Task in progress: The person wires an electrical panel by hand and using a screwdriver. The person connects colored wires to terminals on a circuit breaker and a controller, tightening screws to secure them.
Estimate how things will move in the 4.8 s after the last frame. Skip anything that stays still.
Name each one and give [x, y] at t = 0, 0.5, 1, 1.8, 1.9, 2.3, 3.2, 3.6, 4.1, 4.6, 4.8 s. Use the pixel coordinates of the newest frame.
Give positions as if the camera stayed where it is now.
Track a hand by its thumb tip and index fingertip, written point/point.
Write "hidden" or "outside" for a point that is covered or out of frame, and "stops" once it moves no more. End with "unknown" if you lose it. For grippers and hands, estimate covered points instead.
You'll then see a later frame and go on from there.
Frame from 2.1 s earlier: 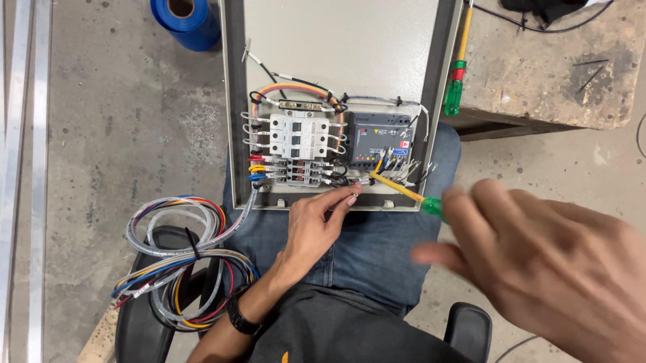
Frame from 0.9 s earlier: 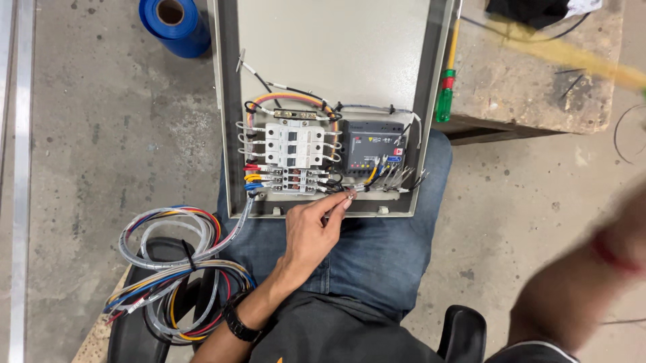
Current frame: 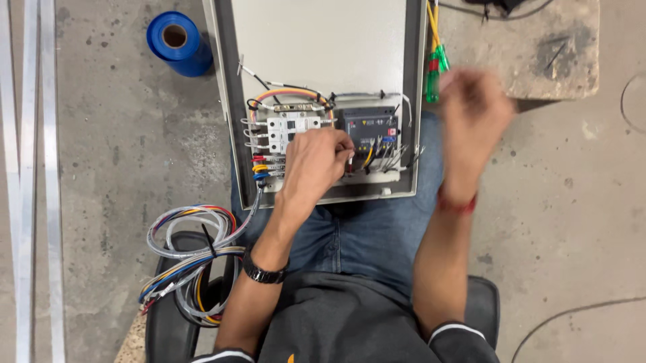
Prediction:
short red wire with white ferrule: [349, 164] [362, 163] [362, 177] [359, 176] [358, 175] [359, 176] [359, 174] hidden hidden hidden hidden
left hand: [350, 148]/[348, 143] [352, 154]/[353, 148] [359, 158]/[356, 151] [359, 146]/[355, 132] [359, 146]/[355, 132] [359, 147]/[356, 136] [357, 146]/[352, 135] [356, 146]/[351, 136] stops
right hand: [446, 87]/[446, 84] [363, 169]/[365, 155] [364, 182]/[366, 175] [362, 178]/[363, 173] stops

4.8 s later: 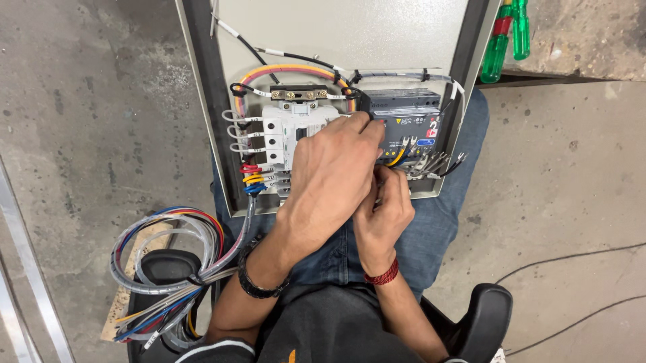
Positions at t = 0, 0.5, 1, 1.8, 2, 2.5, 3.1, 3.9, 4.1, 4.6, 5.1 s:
short red wire with white ferrule: hidden [380, 185] [371, 163] [357, 175] [358, 175] [359, 176] [360, 178] [360, 178] [359, 178] [361, 172] [359, 166]
left hand: [372, 149]/[370, 136] [380, 150]/[372, 143] [366, 173]/[357, 174] [362, 181]/[358, 175] [361, 181]/[356, 178] [362, 182]/[358, 180] [362, 185]/[359, 179] [363, 184]/[360, 177] [363, 184]/[359, 181] [366, 184]/[360, 173] [358, 173]/[357, 161]
right hand: [377, 180]/[376, 168] [384, 192]/[390, 182] [387, 164]/[386, 160] [378, 174]/[358, 161] [378, 173]/[369, 162] [378, 174]/[366, 162] [382, 176]/[379, 166] [382, 175]/[385, 167] [382, 178]/[386, 169] [395, 190]/[393, 178] [370, 178]/[365, 167]

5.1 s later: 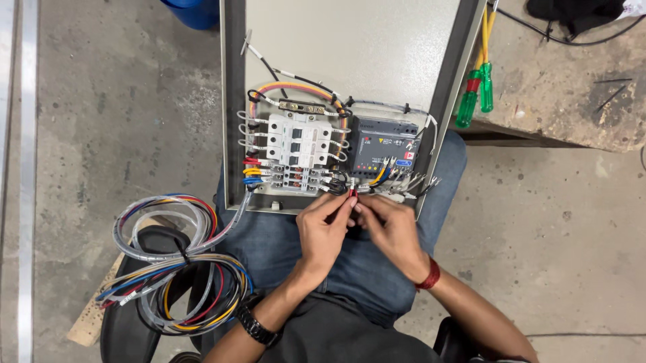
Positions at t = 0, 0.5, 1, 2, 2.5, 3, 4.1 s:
yellow-shaft screwdriver with plain green handle: [486, 50] [486, 50] [528, 61] [442, 217] [431, 229] [422, 227] [404, 240]
right hand: [362, 206]/[359, 196] [478, 160]/[477, 154] [549, 100]/[565, 87] [504, 262]/[482, 236] [485, 274]/[502, 255] [475, 275]/[496, 265] [458, 337]/[449, 308]

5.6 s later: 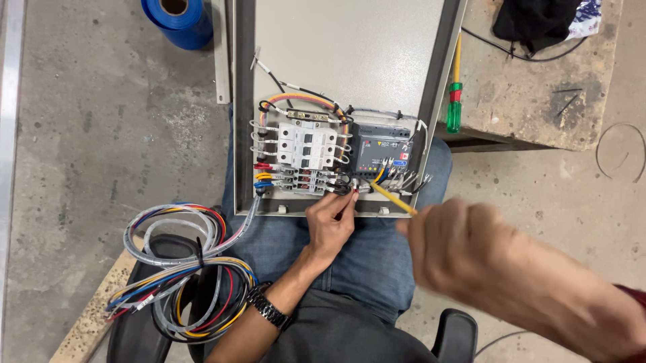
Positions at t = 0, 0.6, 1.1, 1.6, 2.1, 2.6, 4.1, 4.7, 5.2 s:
yellow-shaft screwdriver with plain green handle: [409, 210] [405, 205] [404, 205] [423, 206] [393, 215] [392, 209] [440, 114] [476, 111] [534, 145]
grey electrical panel box with breaker and controller: [338, 106] [338, 106] [338, 106] [338, 106] [338, 106] [338, 106] [330, 91] [336, 93] [337, 90]
right hand: [459, 246]/[493, 264] [424, 272]/[472, 257] [456, 225]/[473, 217] [448, 223]/[473, 233] [432, 243]/[439, 217] [420, 247]/[464, 262] [415, 158]/[436, 168] [422, 150]/[437, 159] [467, 167]/[477, 182]

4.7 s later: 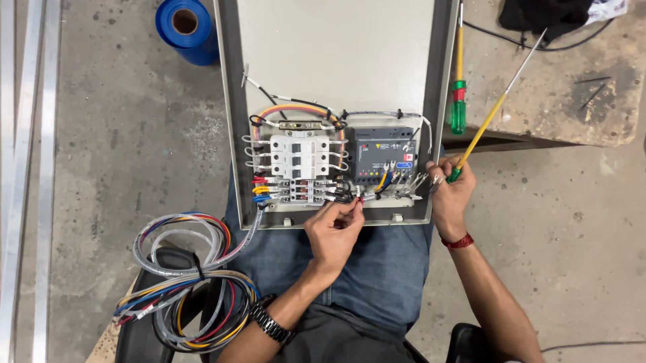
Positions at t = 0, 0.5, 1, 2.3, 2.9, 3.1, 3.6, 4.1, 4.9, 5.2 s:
yellow-shaft screwdriver with plain green handle: [487, 121] [549, 159] [444, 162] [419, 186] [367, 211] [396, 206] [375, 179] [371, 186] [435, 188] [426, 174]
short yellow wire with fork terminal: [383, 182] [383, 182] [383, 182] [384, 187] [381, 194] [373, 197] [373, 196] [369, 196] [381, 193] [382, 193]
left hand: [359, 202]/[354, 201] [344, 218]/[346, 207] [363, 198]/[357, 188] [381, 180]/[394, 165] [389, 188]/[389, 175] [377, 190]/[385, 180] [373, 194]/[384, 178] [363, 196]/[375, 179] [364, 190]/[386, 178] [382, 194]/[388, 180]
right hand: [431, 163]/[447, 173] [475, 184]/[488, 199] [415, 193]/[434, 207] [390, 199]/[391, 198] [362, 215]/[364, 204] [363, 207]/[375, 206] [370, 206]/[377, 199] [370, 204]/[376, 201] [381, 198]/[386, 193] [383, 192]/[388, 187]

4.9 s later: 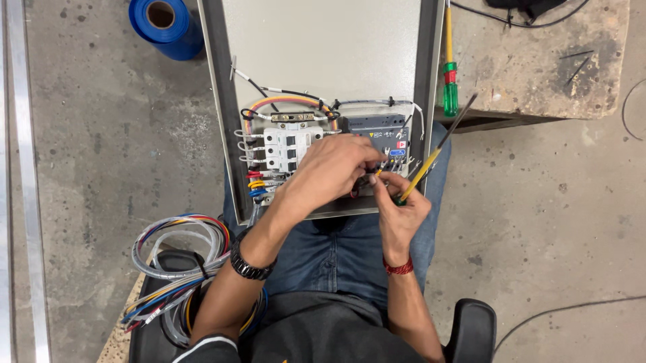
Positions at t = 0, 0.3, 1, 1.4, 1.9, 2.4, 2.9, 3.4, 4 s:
yellow-shaft screwdriver with plain green handle: [429, 163] [419, 150] [402, 139] [399, 146] [398, 144] [409, 170] [428, 166] [424, 169] [426, 171]
short yellow wire with fork terminal: [376, 172] [377, 173] [372, 172] [369, 175] [369, 175] [376, 185] [375, 188] [375, 190] [376, 193]
left hand: [358, 171]/[379, 157] [376, 174]/[381, 159] [371, 158]/[373, 155] [370, 158]/[372, 155] [370, 160]/[371, 157] [352, 168]/[358, 165] [349, 164]/[348, 159] [353, 175]/[349, 164] [353, 173]/[350, 168]
right hand: [376, 178]/[381, 172] [377, 171]/[382, 166] [374, 174]/[378, 169] [373, 177]/[375, 168] [371, 179]/[374, 172] [379, 191]/[380, 184] [381, 193]/[383, 186] [382, 191]/[381, 188] [379, 199]/[377, 193]

